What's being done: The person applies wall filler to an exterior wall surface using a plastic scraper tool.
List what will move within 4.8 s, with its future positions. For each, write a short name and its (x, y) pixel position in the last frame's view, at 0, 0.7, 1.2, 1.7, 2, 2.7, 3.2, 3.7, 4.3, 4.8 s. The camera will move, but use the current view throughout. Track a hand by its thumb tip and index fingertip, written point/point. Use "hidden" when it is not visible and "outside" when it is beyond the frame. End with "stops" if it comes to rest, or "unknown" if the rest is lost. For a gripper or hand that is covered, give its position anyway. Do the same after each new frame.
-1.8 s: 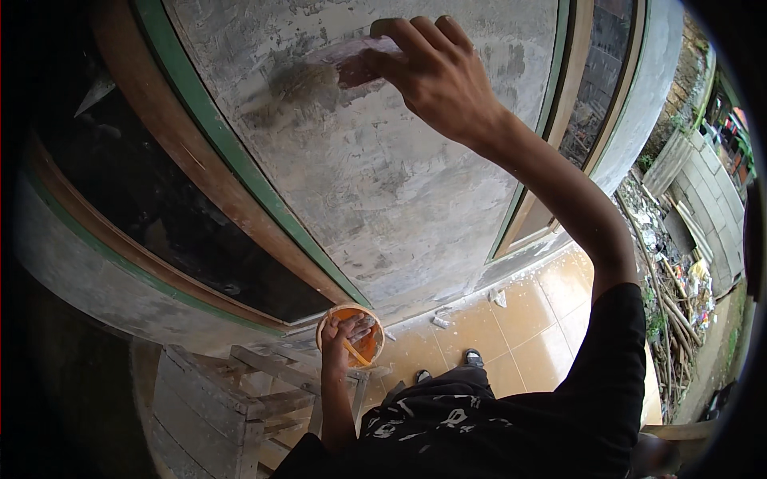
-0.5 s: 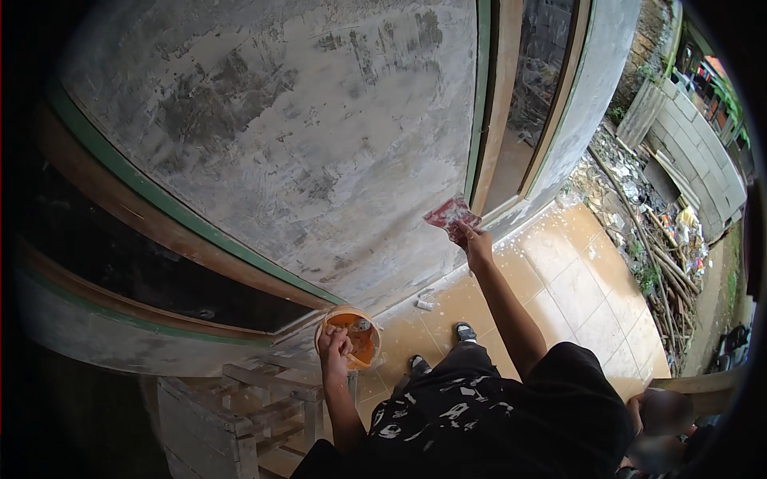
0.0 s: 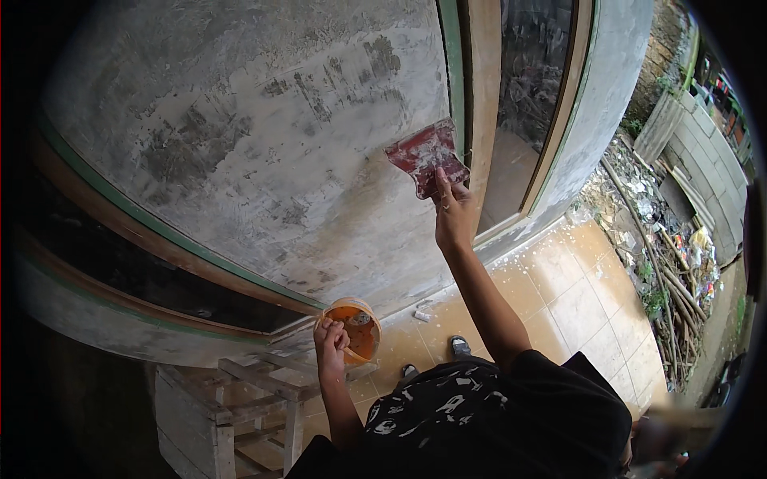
red plastic scraper: (428, 158) (432, 180) (422, 98) (433, 223) (414, 87) (429, 185) (382, 44) (405, 187) (348, 28) (415, 225)
small orange filler bucket: (349, 332) (365, 327) (376, 323) (377, 330) (373, 327) (375, 326) (371, 331) (373, 333) (368, 344) (369, 346)
right hand: (444, 172)/(429, 179) (442, 190)/(437, 205) (434, 113)/(438, 154) (440, 224)/(439, 242) (430, 106)/(428, 135) (434, 177)/(423, 191) (399, 40)/(378, 70) (408, 178)/(398, 193) (365, 36)/(359, 69) (419, 219)/(410, 230)

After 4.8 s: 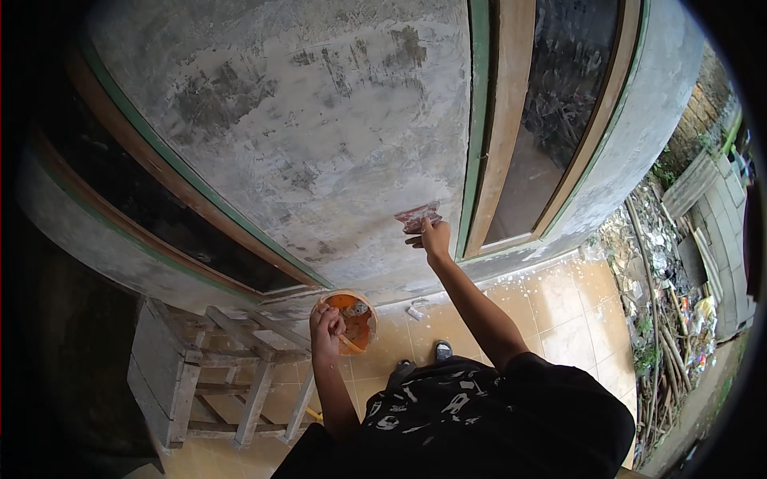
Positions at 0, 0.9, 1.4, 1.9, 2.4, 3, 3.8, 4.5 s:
red plastic scraper: (418, 217) (412, 241) (416, 289) (391, 299) (363, 295) (356, 305) (421, 287) (428, 302)
small orange filler bucket: (345, 322) (345, 299) (347, 290) (331, 305) (312, 308) (318, 308) (366, 294) (367, 327)
left hand: (333, 307)/(327, 316) (320, 289)/(326, 300) (318, 285)/(325, 299) (310, 288)/(314, 290) (289, 288)/(297, 290) (305, 281)/(308, 285) (344, 270)/(345, 279) (344, 320)/(342, 331)
right hand: (424, 212)/(413, 221) (430, 258)/(426, 266) (433, 309)/(432, 306) (414, 315)/(410, 305) (380, 310)/(384, 297) (368, 308)/(372, 306) (436, 292)/(432, 304) (445, 307)/(440, 316)

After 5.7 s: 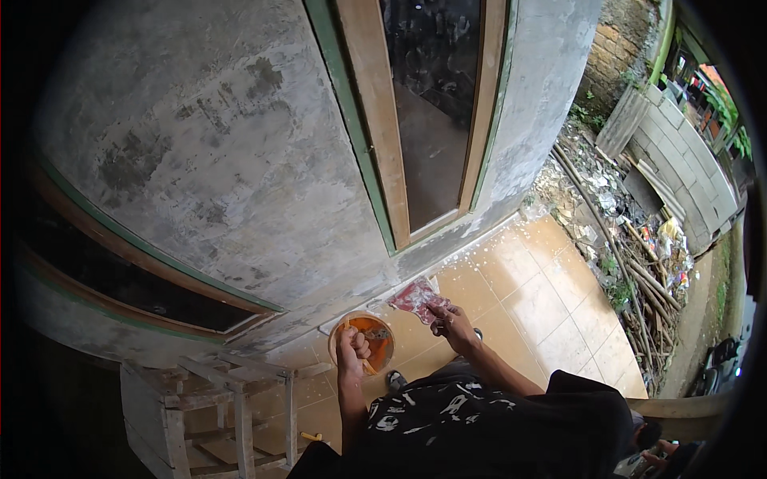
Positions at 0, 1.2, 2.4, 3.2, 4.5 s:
red plastic scraper: (416, 299) (563, 196) (588, 98) (563, 33) (578, 39)
small orange filler bucket: (362, 342) (506, 201) (552, 157) stops
left hand: (353, 328)/(353, 338) (499, 188)/(495, 193) (544, 148)/(542, 151) stops
right hand: (434, 307)/(425, 309) (572, 202)/(567, 207) (595, 106)/(593, 110) (569, 47)/(572, 36) (580, 47)/(583, 39)

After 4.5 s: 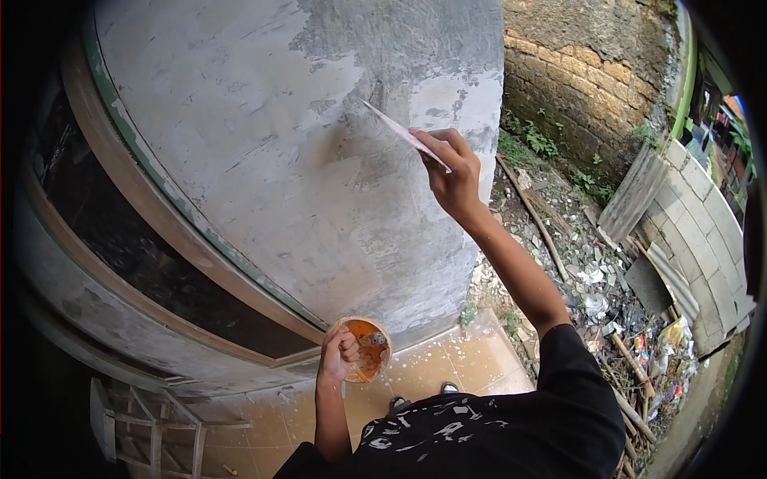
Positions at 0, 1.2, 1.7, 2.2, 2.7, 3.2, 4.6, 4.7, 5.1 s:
red plastic scraper: (405, 134) (410, 119) (436, 116) (426, 154) (463, 143) (467, 231) (422, 85) (414, 67) (414, 55)
small orange filler bucket: (358, 348) (359, 349) (362, 355) (368, 351) (376, 350) (378, 355) (378, 357) (378, 354) (381, 345)
left hand: (348, 333)/(339, 339) (344, 335)/(335, 340) (349, 338)/(340, 345) (351, 337)/(343, 346) (359, 333)/(350, 343) (363, 339)/(354, 346) (365, 342)/(360, 342) (365, 339)/(358, 339) (368, 332)/(361, 330)
right hand: (419, 149)/(415, 130) (447, 122)/(427, 100) (469, 116)/(452, 93) (450, 174)/(439, 166) (472, 159)/(462, 158) (479, 248)/(478, 240) (462, 96)/(442, 76) (452, 78)/(429, 59) (450, 67)/(428, 47)

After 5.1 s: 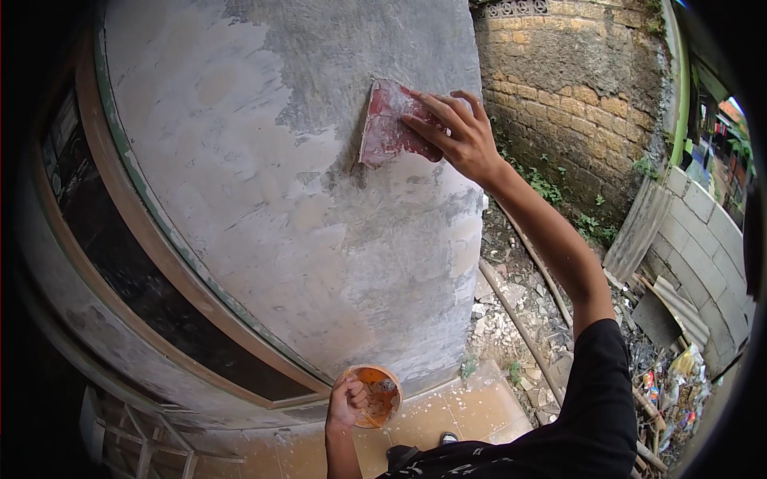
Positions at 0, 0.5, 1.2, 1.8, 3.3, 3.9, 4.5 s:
red plastic scraper: (395, 125) (385, 117) (451, 111) (462, 78) (462, 119) (466, 155) (482, 165)
small orange filler bucket: (369, 396) (364, 393) (372, 393) (386, 392) (376, 382) stops
left hand: (356, 384)/(350, 382) (352, 380)/(346, 379) (358, 379)/(353, 380) (370, 378)/(364, 377) (359, 369)/(352, 372) stops
right hand: (430, 134)/(408, 116) (422, 127)/(402, 106) (483, 135)/(468, 115) (493, 101)/(479, 81) (485, 146)/(474, 121) (495, 169)/(477, 151) (510, 167)/(493, 158)

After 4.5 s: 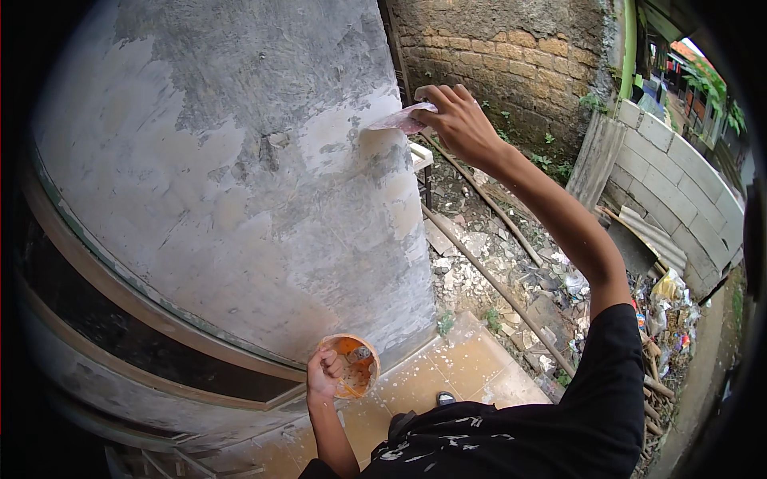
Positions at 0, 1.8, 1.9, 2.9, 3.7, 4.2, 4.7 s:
red plastic scraper: (401, 119) (373, 101) (369, 97) (364, 85) (316, 142) (283, 143) (261, 146)
small orange filler bucket: (348, 365) (343, 366) (342, 367) (345, 366) (343, 368) (322, 372) (314, 379)
left hand: (329, 351)/(324, 353) (322, 356)/(318, 358) (322, 356)/(317, 358) (324, 354)/(320, 357) (325, 357)/(320, 360) (310, 360)/(306, 360) (301, 366)/(295, 369)
right hand: (432, 115)/(413, 109) (407, 93)/(380, 93) (405, 87)/(378, 88) (403, 90)/(373, 84) (355, 162)/(331, 142) (303, 175)/(291, 154) (298, 149)/(266, 142)

